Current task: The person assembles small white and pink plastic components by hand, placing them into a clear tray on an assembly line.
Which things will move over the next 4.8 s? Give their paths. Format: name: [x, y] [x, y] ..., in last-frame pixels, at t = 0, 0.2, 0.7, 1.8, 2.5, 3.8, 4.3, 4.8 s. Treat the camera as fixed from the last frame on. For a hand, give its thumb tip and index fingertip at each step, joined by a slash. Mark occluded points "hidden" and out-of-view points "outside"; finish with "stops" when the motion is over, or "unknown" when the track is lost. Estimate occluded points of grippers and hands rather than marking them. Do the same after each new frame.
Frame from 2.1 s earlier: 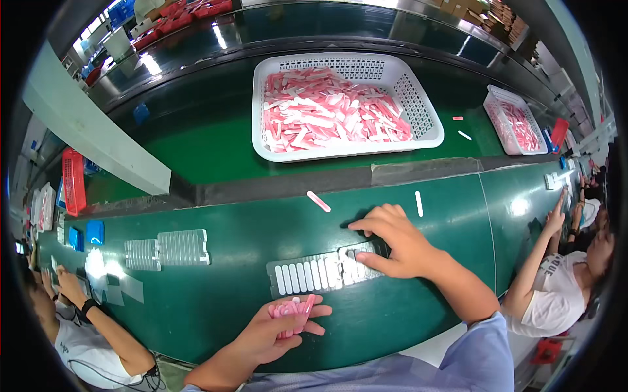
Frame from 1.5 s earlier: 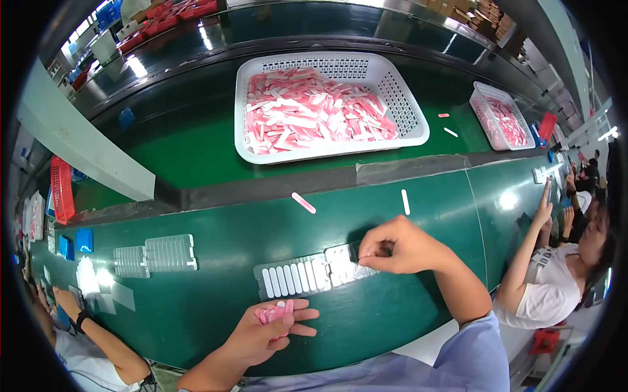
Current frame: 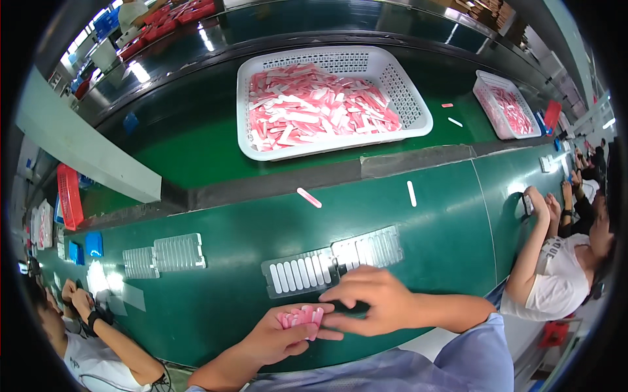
bunch of pink and white strips: [300, 318] [301, 322] [295, 314] [300, 321] [302, 317] [307, 321] [308, 332] [310, 346]
pink and white strip: hidden [334, 292] [374, 252] hidden hidden hidden hidden hidden
pink and white strip: hidden hidden hidden [384, 230] [380, 247] hidden hidden hidden
pink and white strip: hidden hidden hidden hidden hidden [328, 316] [396, 240] [390, 245]
left hand: [314, 327]/[329, 307] [321, 329]/[332, 314] [308, 329]/[323, 302] [316, 328]/[328, 314] [316, 325]/[329, 310] [322, 327]/[334, 309] [329, 341]/[341, 332] [331, 354]/[340, 350]
right hand: [330, 318]/[329, 304] [347, 298]/[347, 291] [393, 273]/[380, 259] [402, 240]/[400, 235] [381, 248]/[375, 219] [360, 294]/[357, 285] [400, 258]/[404, 249] [394, 279]/[392, 253]

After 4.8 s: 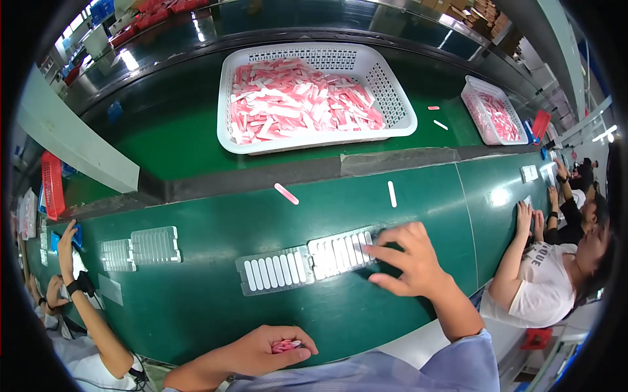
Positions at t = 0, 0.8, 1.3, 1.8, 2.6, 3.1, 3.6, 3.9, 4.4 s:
bunch of pink and white strips: [286, 346] [245, 308] hidden hidden [162, 265] [238, 285] [232, 298] [236, 299] [245, 307]
clear slotted plastic tray: [275, 271] [275, 271] [253, 277] [194, 308] [132, 312] stops
clear slotted plastic tray: [342, 253] [342, 253] [318, 262] [249, 302] [182, 305] stops
clear slotted plastic tray: [118, 256] [118, 256] [118, 256] [118, 256] [179, 250] [260, 267] [263, 266] [283, 253] [283, 253]
clear slotted plastic tray: [155, 246] [155, 246] [155, 246] [155, 246] [227, 246] [329, 257] [333, 252] [348, 244] [348, 244]
left hand: [308, 355]/[317, 350] [276, 309]/[269, 287] [261, 314]/[251, 276] [193, 321]/[180, 300] [184, 273]/[166, 244] [266, 291]/[250, 261] [235, 277]/[257, 276] [247, 303]/[266, 285] [258, 304]/[282, 295]
right hand: [374, 280]/[372, 253] [364, 273]/[357, 239] [341, 277]/[332, 244] [277, 315]/[253, 283] [259, 265]/[252, 250] [347, 275]/[347, 260] [294, 287]/[277, 258] [313, 285]/[304, 256] [269, 301]/[261, 293]

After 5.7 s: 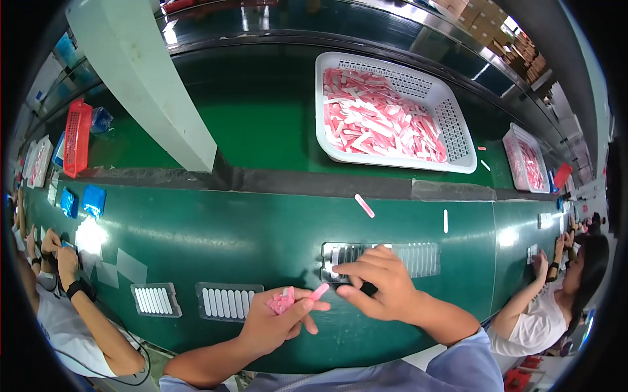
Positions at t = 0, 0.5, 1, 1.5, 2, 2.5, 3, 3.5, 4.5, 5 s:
bunch of pink and white strips: [283, 301] [296, 303] [307, 314] [304, 309] [304, 314] [304, 312] [303, 314] [304, 312] [307, 318] [309, 317]
pink and white strip: hidden hidden hidden hidden hidden hidden [374, 255] [373, 243] [379, 250] hidden
left hand: [307, 300]/[318, 294] [317, 308]/[329, 292] [324, 322]/[340, 304] [322, 315]/[337, 298] [322, 322]/[339, 305] [319, 322]/[338, 300] [317, 324]/[336, 305] [316, 324]/[336, 302] [321, 328]/[341, 308] [325, 327]/[344, 308]
right hand: [336, 291]/[341, 276] [349, 281]/[351, 269] [327, 307]/[326, 298] [354, 291]/[355, 280] [363, 280]/[367, 272] [348, 294]/[348, 274] [378, 268]/[380, 266] [372, 253]/[372, 235] [390, 260]/[392, 260] [356, 295]/[354, 280]

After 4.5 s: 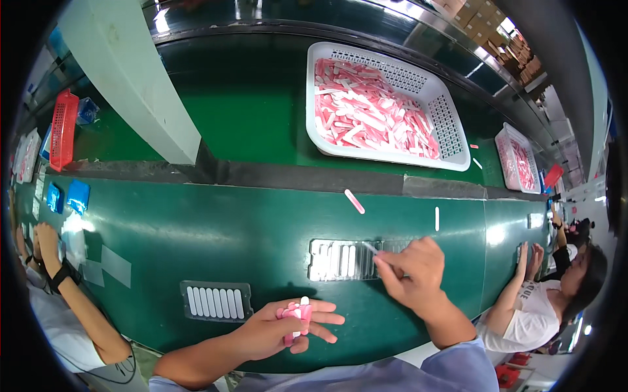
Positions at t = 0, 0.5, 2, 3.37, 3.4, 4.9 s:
bunch of pink and white strips: [295, 317] [298, 316] [297, 319] [313, 301] [312, 300] [299, 305]
pink and white strip: hidden hidden [363, 270] [373, 259] [373, 259] hidden
left hand: [311, 328]/[331, 307] [314, 326]/[334, 306] [314, 328]/[332, 316] [326, 305]/[330, 273] [325, 304]/[329, 272] [314, 309]/[326, 291]
right hand: [381, 258]/[383, 258] [347, 294]/[345, 279] [374, 272]/[377, 268] [376, 293]/[378, 270] [376, 293]/[377, 270] [354, 299]/[352, 271]

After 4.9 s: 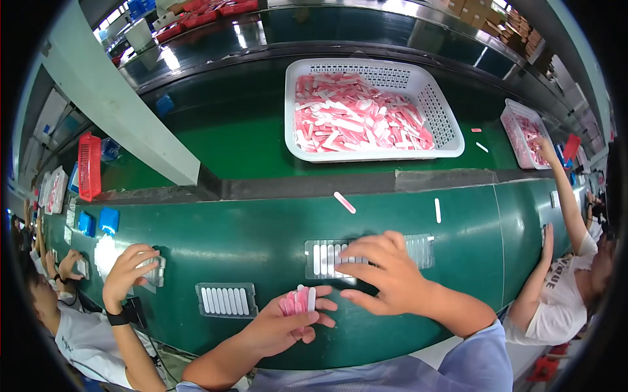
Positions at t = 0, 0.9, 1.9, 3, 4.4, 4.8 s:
bunch of pink and white strips: [298, 303] [327, 307] [328, 308] [336, 314] [323, 320] [323, 326]
left hand: [311, 306]/[326, 290] [343, 310]/[355, 306] [335, 308]/[354, 305] [351, 317]/[370, 316] [335, 318]/[352, 320] [338, 323]/[354, 323]
right hand: [346, 295]/[341, 267] [363, 304]/[359, 293] [370, 304]/[374, 286] [359, 306]/[360, 300] [342, 311]/[341, 301] [364, 288]/[362, 288]

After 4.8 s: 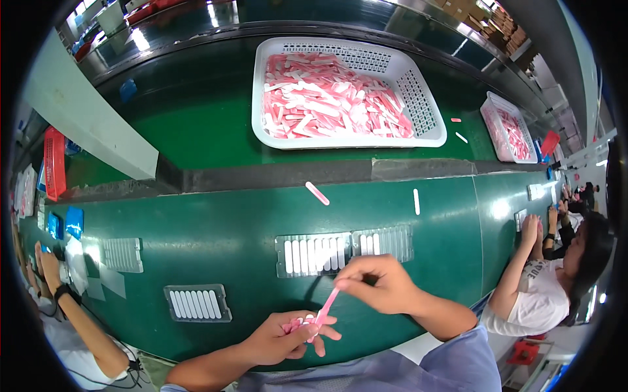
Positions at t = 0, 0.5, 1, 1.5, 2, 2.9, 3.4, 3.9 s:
pink and white strip: [328, 304] [377, 247] stops
pink and white strip: hidden [320, 317] [319, 316] [324, 320] [401, 239] [387, 247] [390, 245] hidden
pink and white strip: hidden hidden hidden hidden [322, 324] [321, 322] [323, 325] [395, 244]
left hand: [316, 322]/[332, 320] [316, 324]/[333, 317] [315, 322]/[331, 316] [319, 325]/[334, 319] [318, 332]/[336, 321] [317, 330]/[333, 321] [320, 335]/[336, 330] [307, 330]/[320, 333]
right hand: [341, 284]/[339, 285] [383, 272]/[385, 259] [382, 265]/[387, 247] [339, 318]/[338, 302] [412, 233]/[410, 233] [392, 248]/[385, 221] [335, 320]/[331, 315] [412, 250]/[413, 243]

